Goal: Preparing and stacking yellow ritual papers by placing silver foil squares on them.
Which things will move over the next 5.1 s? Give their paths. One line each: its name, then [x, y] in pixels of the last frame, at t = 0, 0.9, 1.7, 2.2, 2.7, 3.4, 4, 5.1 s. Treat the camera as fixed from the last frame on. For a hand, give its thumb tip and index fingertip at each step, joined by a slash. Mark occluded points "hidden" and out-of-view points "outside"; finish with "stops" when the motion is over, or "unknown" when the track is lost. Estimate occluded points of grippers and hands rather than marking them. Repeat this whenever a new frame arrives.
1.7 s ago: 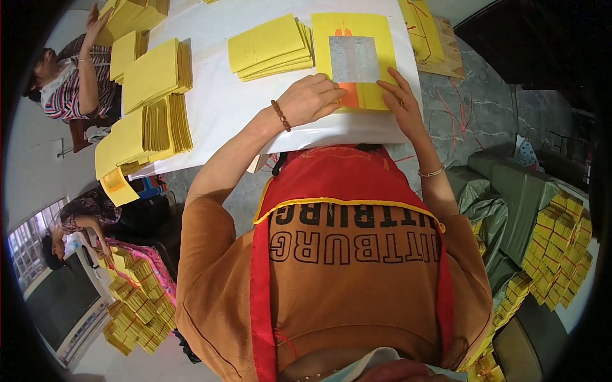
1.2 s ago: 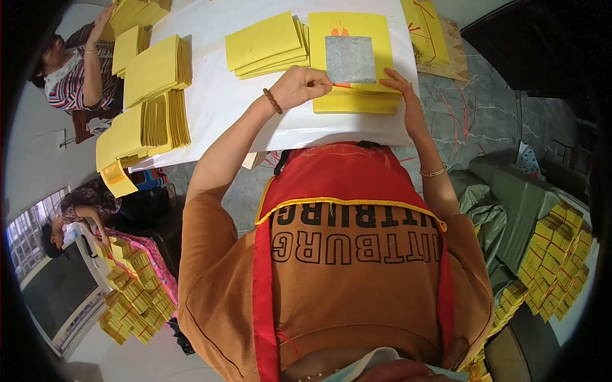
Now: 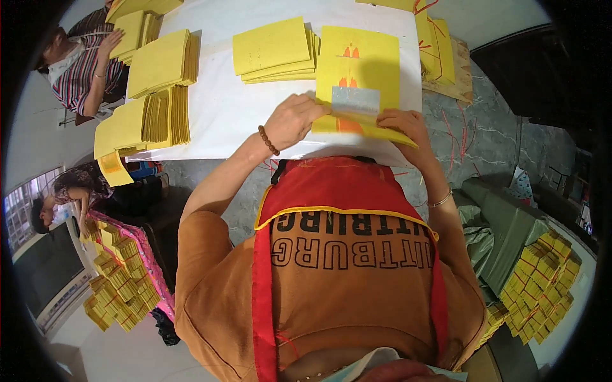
yellow ritual paper sheets with silver foil: [359, 113] [357, 86] [359, 87] [360, 87] [326, 63] [279, 51] [272, 44] [272, 44]
left hand: [311, 120]/[329, 112] [326, 90]/[315, 100] [364, 138]/[374, 103] [359, 118]/[364, 91] [329, 80]/[350, 55] [280, 81]/[289, 49] [327, 122]/[338, 98] [330, 106]/[328, 108]
right hand: [385, 137]/[381, 125] [387, 98]/[388, 88] [385, 103]/[387, 93] [367, 134]/[376, 109] [400, 113]/[402, 92] [388, 115]/[387, 102] [380, 116]/[380, 103] [406, 106]/[386, 102]

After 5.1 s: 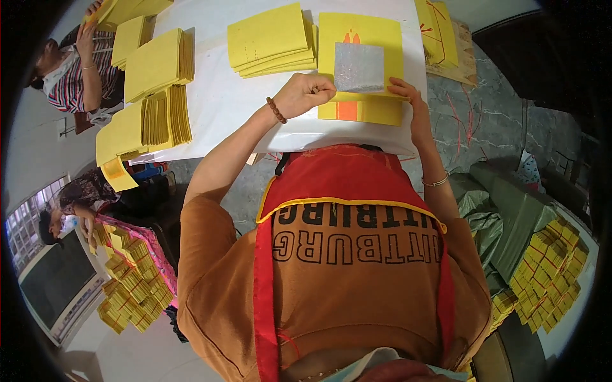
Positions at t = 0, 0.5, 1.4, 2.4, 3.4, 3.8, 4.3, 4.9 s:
yellow ritual paper sheets with silver foil: [361, 63] [362, 65] [365, 74] [363, 74] [363, 71] [266, 34] [274, 41] [268, 32]
left hand: [331, 95]/[329, 97] [326, 91]/[339, 72] [330, 79]/[321, 86] [370, 123]/[380, 88] [359, 95]/[375, 71] [264, 47]/[275, 26] [278, 69]/[284, 38] [331, 105]/[339, 78]
right hand: [410, 92]/[390, 89] [392, 98]/[393, 83] [386, 89]/[399, 65] [385, 85]/[395, 66] [416, 95]/[409, 82] [410, 94]/[404, 84] [391, 100]/[391, 88] [380, 106]/[379, 93]

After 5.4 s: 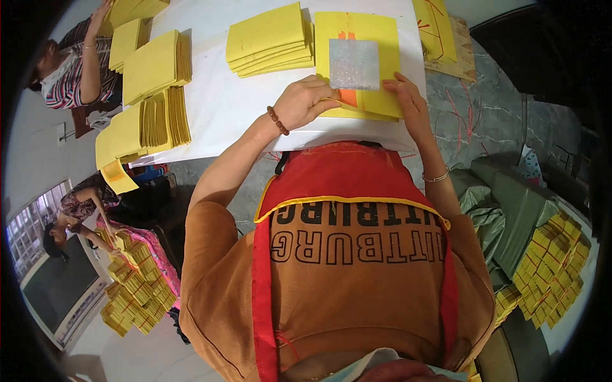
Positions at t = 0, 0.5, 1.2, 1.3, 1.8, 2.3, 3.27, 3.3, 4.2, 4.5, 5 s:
yellow ritual paper sheets with silver foil: [357, 65] [357, 63] [358, 61] [358, 60] [363, 96] [360, 73] [357, 73] [357, 73] [317, 44] [265, 37] [267, 35]
left hand: [337, 106]/[334, 99] [332, 97]/[331, 96] [331, 99]/[335, 83] [323, 102]/[337, 77] [321, 103]/[328, 93] [326, 71]/[316, 83] [366, 97]/[371, 70] [366, 97]/[371, 70] [329, 61]/[346, 34] [262, 52]/[276, 31] [272, 63]/[277, 30]
right hand: [400, 88]/[387, 86] [407, 85]/[388, 86] [389, 98]/[389, 86] [389, 97]/[390, 86] [385, 121]/[381, 104] [385, 85]/[393, 65] [381, 91]/[394, 69] [380, 95]/[394, 71] [436, 85]/[424, 74] [410, 89]/[403, 82] [403, 92]/[401, 83]

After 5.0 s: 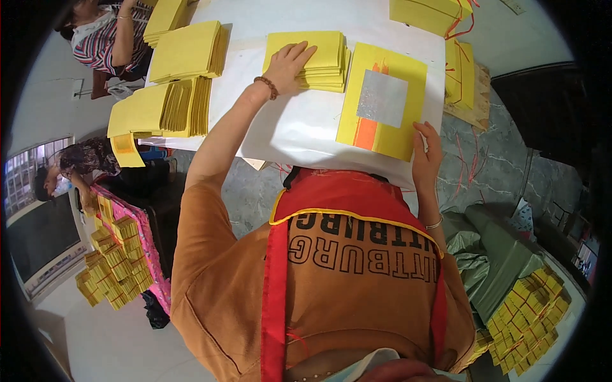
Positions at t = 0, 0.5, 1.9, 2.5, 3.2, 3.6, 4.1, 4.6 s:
left hand: [301, 79]/[314, 48] [353, 140]/[367, 114] [353, 122]/[353, 124] [338, 112]/[359, 100] [347, 109]/[345, 110] [348, 108]/[341, 88] [387, 120]/[396, 101] [383, 133]/[393, 108]
right hand: [418, 134]/[418, 124] [407, 140]/[407, 131] [427, 140]/[412, 129] [408, 140]/[413, 126] [402, 125]/[412, 110] [400, 125]/[409, 107] [398, 126]/[405, 113] [379, 149]/[395, 124]

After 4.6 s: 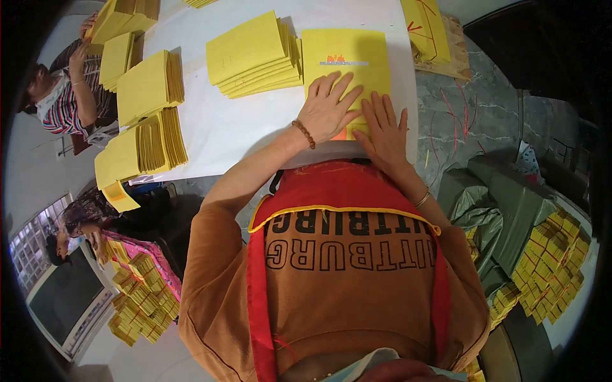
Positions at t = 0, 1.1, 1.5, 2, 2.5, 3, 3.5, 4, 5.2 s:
yellow ritual paper sheets with silver foil: [348, 94] [255, 51] [259, 58] [253, 49] [248, 45] stops
yellow ritual paper sheets with silver foil: [344, 48] [344, 48] [344, 48] [344, 48] [345, 83] [346, 86] [346, 84] stops
left hand: [355, 115]/[358, 88] [248, 69]/[267, 46] [269, 90]/[269, 54] [260, 73]/[265, 40] [327, 137]/[336, 114] [331, 142]/[335, 104] [334, 139]/[340, 101] [329, 132]/[332, 125] [324, 114]/[327, 114]
right hand: [356, 133]/[366, 103] [395, 107]/[389, 99] [391, 106]/[388, 97] [387, 113]/[386, 101] [384, 113]/[382, 104] [392, 107]/[383, 87] [391, 106]/[380, 88] [397, 108]/[375, 107] [402, 106]/[378, 102]

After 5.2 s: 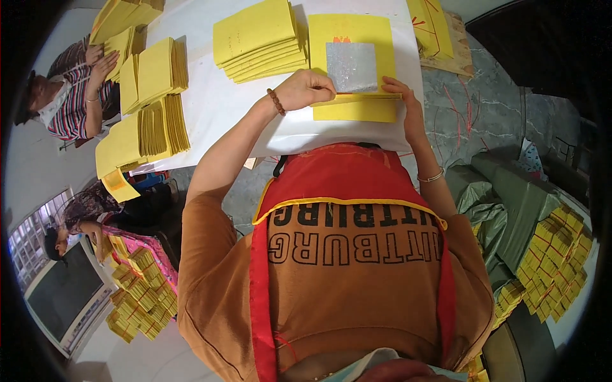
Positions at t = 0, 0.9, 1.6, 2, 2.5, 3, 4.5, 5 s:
yellow ritual paper sheets with silver foil: [352, 64] [355, 67] [356, 70] [353, 69] [354, 67] [354, 71] [259, 34] [261, 35]
left hand: [330, 97]/[333, 98] [307, 88]/[329, 74] [318, 73]/[311, 82] [317, 69]/[312, 80] [341, 86]/[341, 66] [362, 90]/[364, 63] [256, 50]/[264, 29] [265, 59]/[250, 28]
right hand: [408, 90]/[384, 87] [385, 100]/[387, 86] [384, 79]/[385, 67] [377, 75]/[383, 60] [376, 74]/[383, 60] [366, 108]/[369, 82] [362, 56]/[362, 43] [278, 32]/[284, 19]

